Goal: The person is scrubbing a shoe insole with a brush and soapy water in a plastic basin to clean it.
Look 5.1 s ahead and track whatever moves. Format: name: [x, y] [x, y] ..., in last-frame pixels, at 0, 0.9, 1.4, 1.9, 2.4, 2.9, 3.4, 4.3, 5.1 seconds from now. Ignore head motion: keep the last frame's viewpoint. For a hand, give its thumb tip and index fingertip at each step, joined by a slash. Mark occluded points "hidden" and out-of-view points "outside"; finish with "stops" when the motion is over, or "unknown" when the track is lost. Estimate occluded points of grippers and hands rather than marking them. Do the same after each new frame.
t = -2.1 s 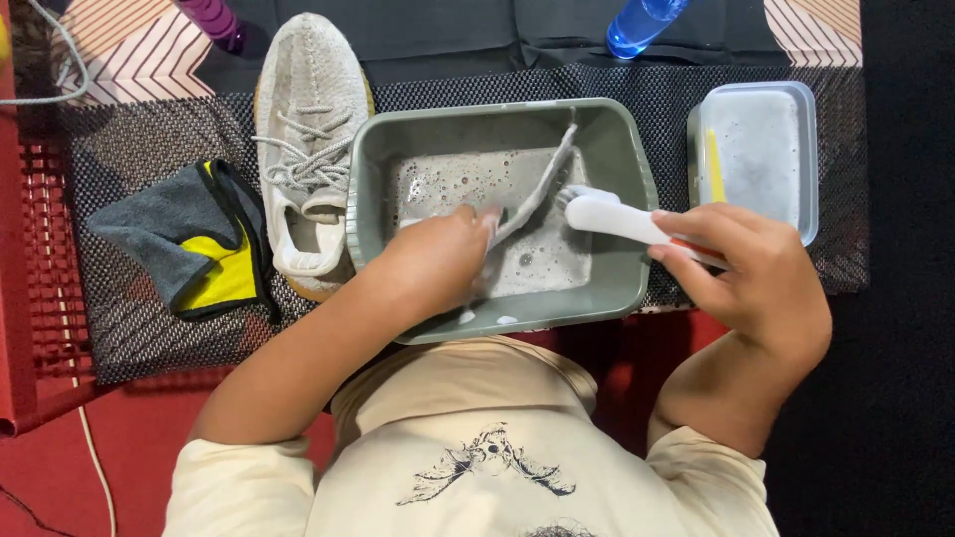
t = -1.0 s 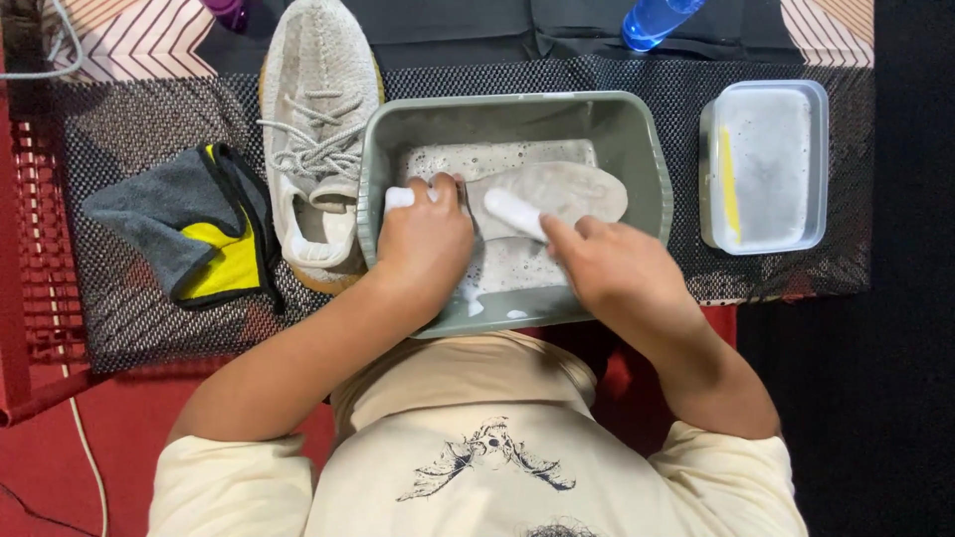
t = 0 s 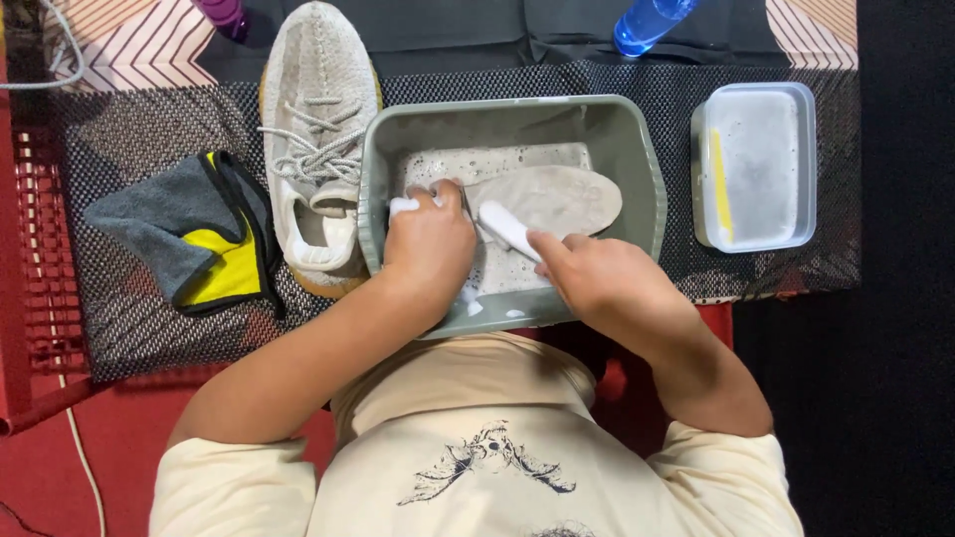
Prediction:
grey-white shoe insole: [507, 204] [499, 207] [501, 206] [501, 206] [506, 213] [510, 217] stops
white scrubbing brush: [522, 239] [763, 195] [764, 184] [750, 181] [752, 183] [774, 172] [778, 171] [745, 181] [858, 153]
left hand: [449, 222]/[443, 207] [434, 243]/[434, 226] [435, 244]/[436, 229] [435, 239]/[436, 226] [452, 226]/[454, 197] [448, 238]/[460, 201] [448, 245]/[463, 205] stops
right hand: [548, 266]/[551, 259] [752, 236]/[776, 195] [760, 218]/[774, 194] [748, 214]/[757, 188] [753, 218]/[768, 198] [774, 211]/[790, 188] [775, 212]/[793, 187] [749, 218]/[762, 194] [830, 205]/[866, 177]

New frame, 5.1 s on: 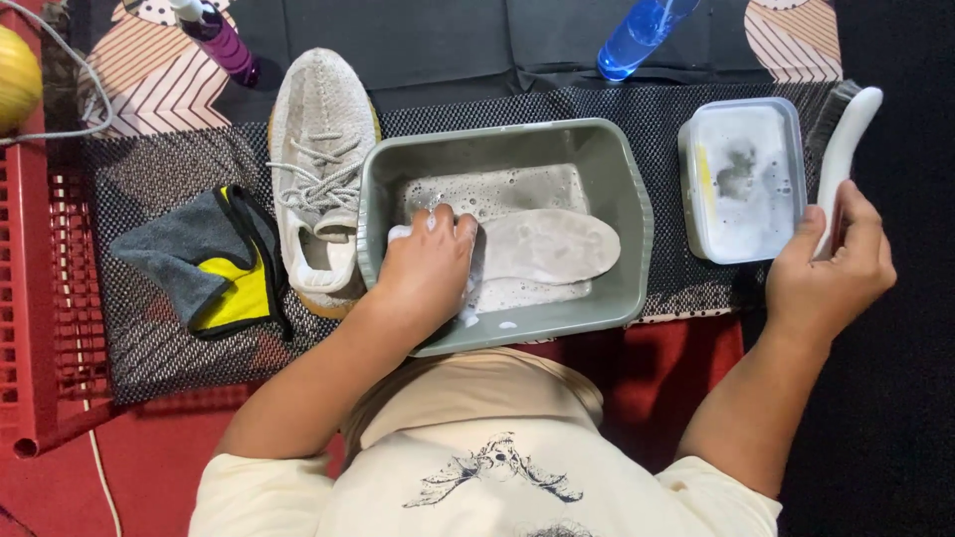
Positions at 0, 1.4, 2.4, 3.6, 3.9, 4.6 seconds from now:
grey-white shoe insole: [506, 243] [524, 238] [529, 225] [513, 201] stops
white scrubbing brush: [836, 164] [791, 195] [525, 243] [536, 224] [525, 226] [497, 269]
left hand: [448, 270]/[461, 226] [481, 293]/[504, 236] [471, 196]/[502, 195] [421, 181]/[472, 173] [418, 182]/[469, 175] [407, 182]/[482, 186]
right hand: [814, 214]/[845, 187] [781, 238]/[802, 215] [550, 285]/[541, 253] [561, 262]/[552, 234] [554, 264]/[542, 239] [537, 295]/[514, 272]

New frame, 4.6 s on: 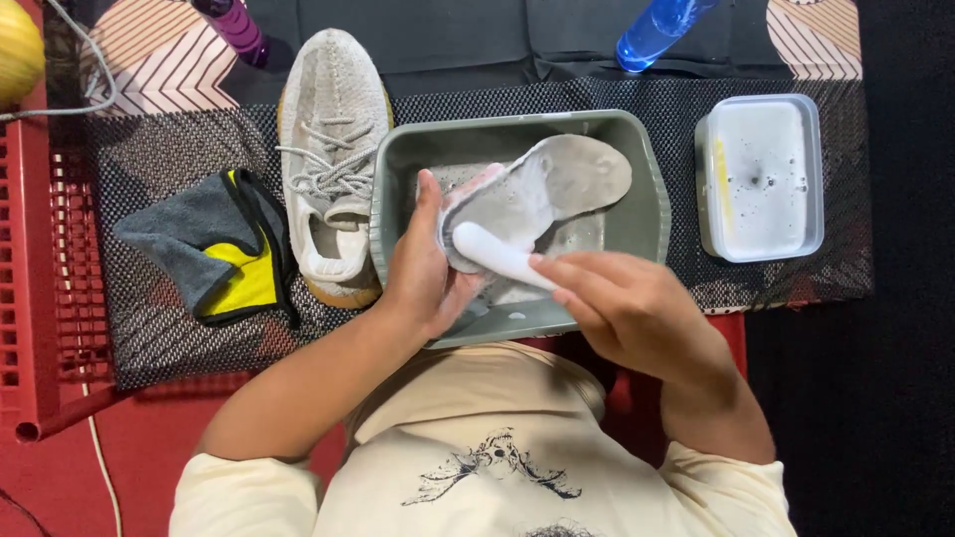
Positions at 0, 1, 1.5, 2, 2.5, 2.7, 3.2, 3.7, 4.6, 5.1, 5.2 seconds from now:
white scrubbing brush: [515, 263] [541, 241] [529, 234] [542, 204] [517, 226] [548, 192] [520, 218] [548, 210] [563, 208] [557, 219] [564, 209]
left hand: [424, 170]/[499, 177] [438, 172]/[483, 173] [432, 167]/[487, 162] [426, 170]/[480, 159] [433, 171]/[493, 164] [423, 172]/[482, 165] [434, 174]/[486, 168] [436, 175]/[480, 167] [435, 174]/[476, 162] stops
right hand: [555, 291]/[532, 267] [586, 264]/[569, 248] [565, 258]/[549, 243] [581, 233]/[556, 215] [565, 240]/[531, 232] [595, 212]/[561, 196] [565, 237]/[535, 226] [595, 234]/[563, 218] [615, 225]/[577, 210] stops

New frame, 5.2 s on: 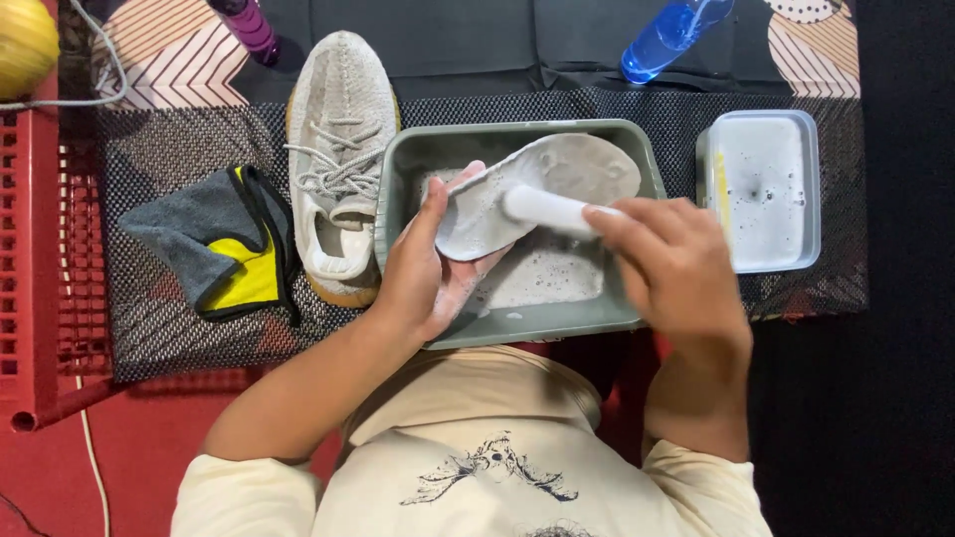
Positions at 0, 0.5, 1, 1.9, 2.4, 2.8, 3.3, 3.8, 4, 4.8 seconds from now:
grey-white shoe insole: [531, 183] [532, 185] [535, 183] [531, 194] [532, 205] [529, 204] [536, 198] [533, 189] [534, 190] [531, 221]
white scrubbing brush: [567, 215] [547, 228] [532, 213] [572, 188] [567, 212] [552, 227] [561, 208] [543, 277] [577, 212] [562, 271]
left hand: [437, 179]/[477, 165] [439, 179]/[479, 167] [435, 176]/[481, 160] [468, 194]/[491, 171] [487, 195]/[533, 202] [471, 183]/[528, 194] [461, 177]/[527, 185] [468, 190]/[509, 188] [484, 199]/[508, 180] [507, 224]/[522, 206]
right hand: [616, 236]/[581, 223] [593, 244]/[564, 235] [579, 234]/[548, 220] [610, 218]/[587, 198] [602, 241]/[582, 223] [585, 252]/[564, 235] [599, 240]/[579, 219] [578, 289]/[556, 276] [611, 245]/[594, 218] [602, 290]/[578, 267]

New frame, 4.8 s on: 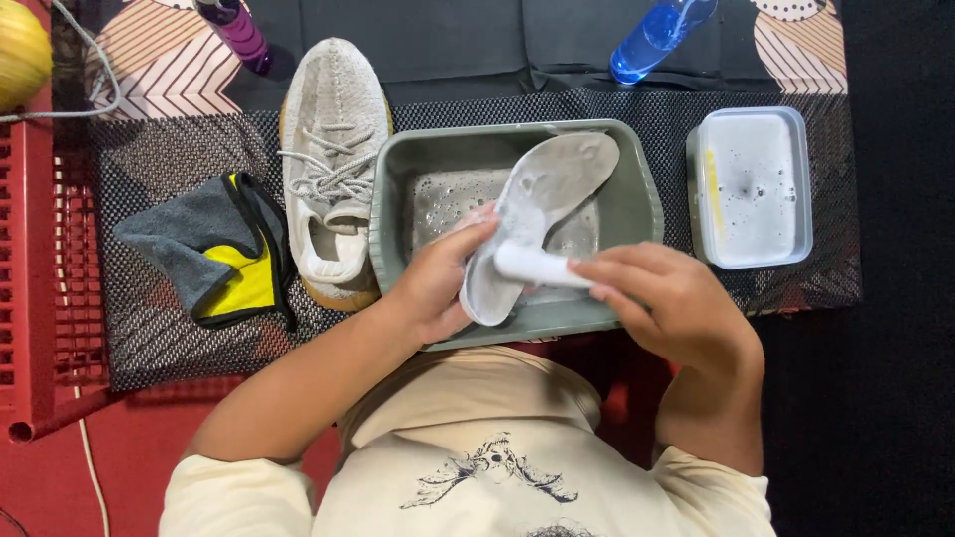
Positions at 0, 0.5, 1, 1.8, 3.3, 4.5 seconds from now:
grey-white shoe insole: [525, 221] [515, 197] [499, 212] [503, 209] [504, 216] [503, 221]
white scrubbing brush: [557, 270] [576, 231] [547, 217] [537, 219] [551, 229] [546, 212]
left hand: [501, 224]/[516, 206] [473, 253]/[494, 213] [455, 254]/[450, 248] [458, 259]/[454, 260] [448, 259]/[444, 259] [448, 273]/[449, 278]
right hand: [596, 287]/[572, 266] [610, 256]/[591, 237] [578, 251]/[556, 231] [555, 257]/[537, 227] [569, 267]/[555, 246] [568, 251]/[549, 219]

